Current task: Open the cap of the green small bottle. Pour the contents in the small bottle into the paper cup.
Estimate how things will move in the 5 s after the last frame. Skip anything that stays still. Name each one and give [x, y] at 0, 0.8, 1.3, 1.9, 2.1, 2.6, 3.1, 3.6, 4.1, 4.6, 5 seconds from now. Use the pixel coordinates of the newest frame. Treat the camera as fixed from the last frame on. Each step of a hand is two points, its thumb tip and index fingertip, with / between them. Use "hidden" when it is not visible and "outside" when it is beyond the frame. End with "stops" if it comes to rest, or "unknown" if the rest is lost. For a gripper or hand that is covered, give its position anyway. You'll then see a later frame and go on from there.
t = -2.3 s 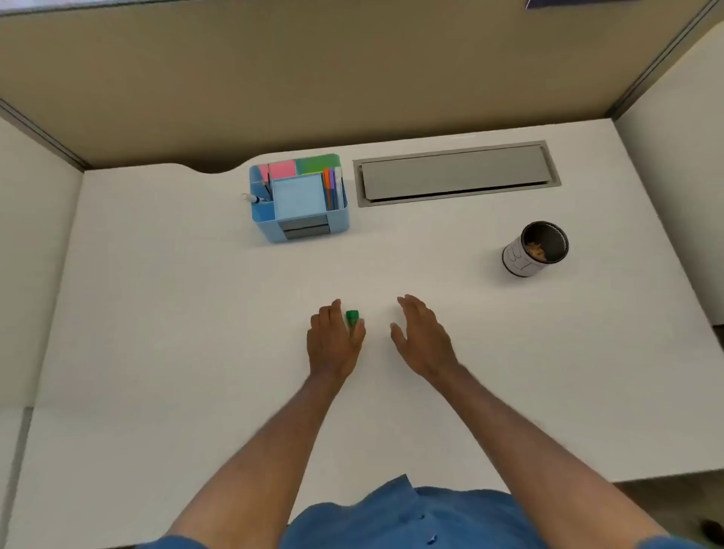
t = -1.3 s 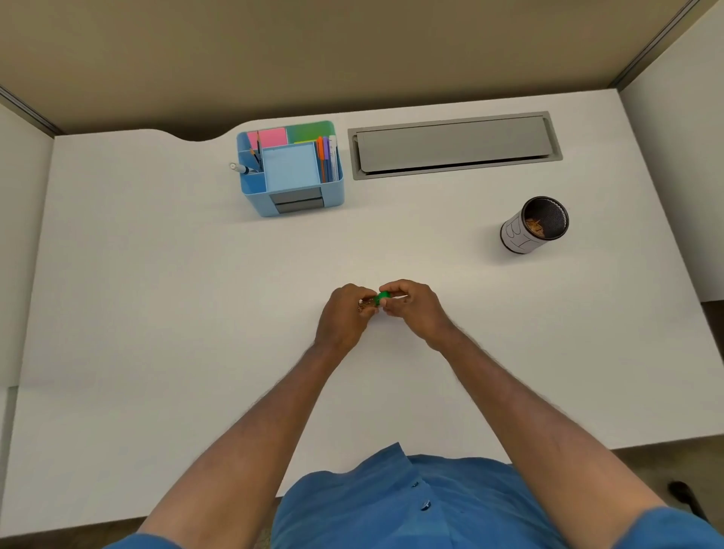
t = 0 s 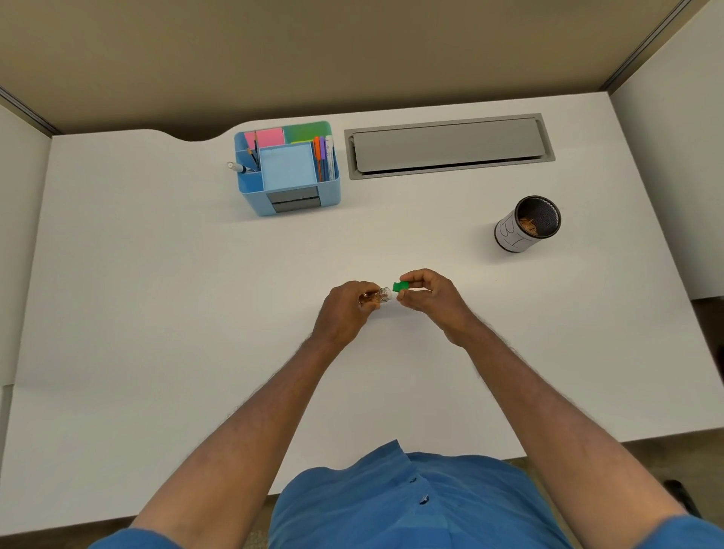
small clear bottle: [378, 298] [372, 296] [457, 273] [541, 261] [585, 240] [579, 220] [568, 221] [570, 219] [568, 220] [576, 214] [561, 232]
green bottle cap: [400, 286] [405, 303] hidden hidden hidden hidden hidden hidden hidden hidden hidden
left hand: [376, 305]/[377, 291] [376, 305]/[377, 293] [455, 283]/[455, 266] [511, 262]/[508, 243] [531, 244]/[518, 201] [547, 241]/[529, 195] [547, 242]/[539, 201] [548, 241]/[533, 201] [546, 240]/[529, 201] [545, 241]/[515, 198] [547, 237]/[532, 227]
right hand: [401, 297]/[403, 285] [405, 314]/[406, 297] [460, 283]/[459, 268] [536, 263]/[541, 253] [573, 243]/[581, 234] [576, 235]/[572, 217] [571, 231]/[567, 216] [572, 230]/[565, 214] [570, 230]/[564, 214] [568, 221]/[570, 213] [549, 245]/[554, 238]

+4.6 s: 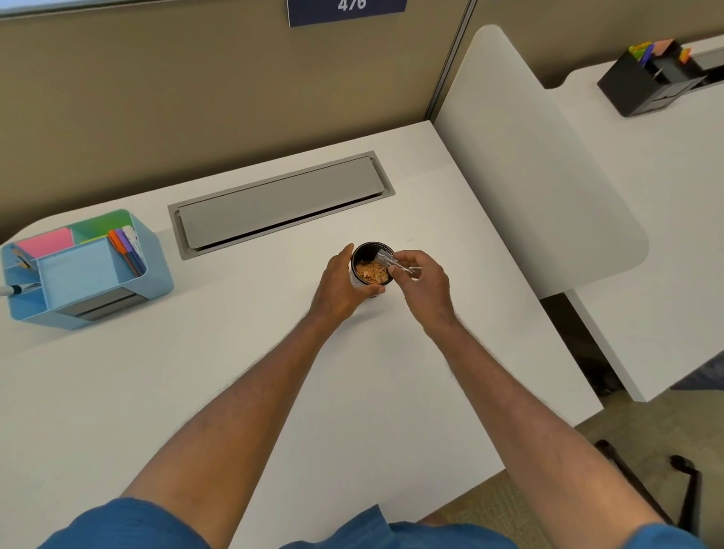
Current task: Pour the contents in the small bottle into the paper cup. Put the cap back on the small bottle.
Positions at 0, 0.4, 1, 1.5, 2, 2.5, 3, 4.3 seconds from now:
small clear bottle: [394, 264] [378, 288] [330, 323] [197, 412] [165, 445] [170, 443] [162, 446] [146, 435]
green bottle cap: hidden hidden hidden [248, 425] [246, 421] [183, 436] [178, 441] [156, 432]
left hand: [382, 290]/[349, 249] [369, 295]/[359, 283] [328, 330]/[323, 317] [199, 417]/[197, 403] [168, 456]/[170, 441] [172, 454]/[174, 435] [175, 451]/[177, 433] [151, 443]/[152, 426]
right hand: [394, 268]/[395, 258] [377, 300]/[382, 290] [330, 340]/[333, 327] [266, 406]/[266, 389] [251, 429]/[253, 412] [191, 440]/[191, 424] [191, 446]/[180, 426] [166, 441]/[162, 419]

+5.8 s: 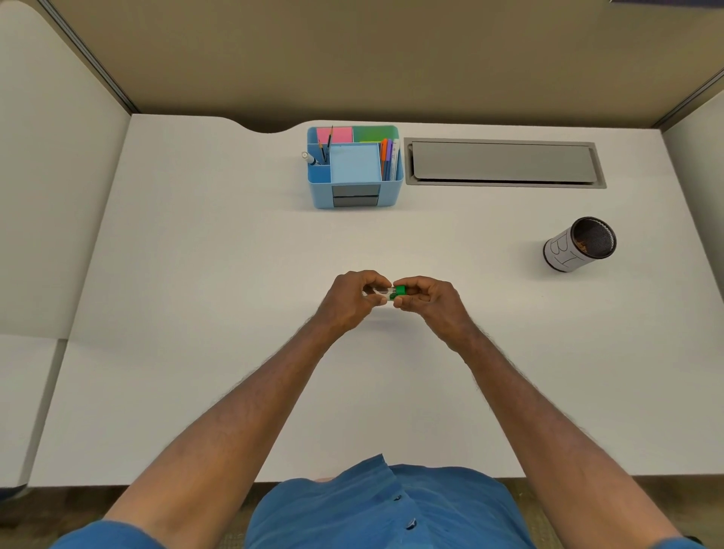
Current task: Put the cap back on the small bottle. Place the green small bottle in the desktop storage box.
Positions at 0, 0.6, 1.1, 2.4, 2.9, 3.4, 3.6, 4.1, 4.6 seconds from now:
small clear bottle: [381, 293] [378, 289] [378, 287] [383, 288] [382, 284] [368, 250] [359, 211] [325, 163] hidden
green bottle cap: [398, 291] [393, 287] [393, 284] [399, 285] [398, 281] [387, 247] [380, 205] [336, 156] [322, 172]
left hand: [383, 299]/[387, 288] [378, 295]/[382, 283] [379, 293]/[383, 281] [381, 292]/[387, 282] [381, 289]/[386, 279] [359, 253]/[358, 239] [330, 221]/[326, 213] [307, 175]/[301, 172] [308, 176]/[303, 169]
right hand: [398, 303]/[396, 288] [397, 297]/[397, 281] [398, 289]/[395, 281] [403, 297]/[397, 279] [403, 294]/[396, 276] [383, 251]/[382, 237] [375, 211]/[375, 194] [333, 167]/[333, 153] [320, 172]/[320, 168]

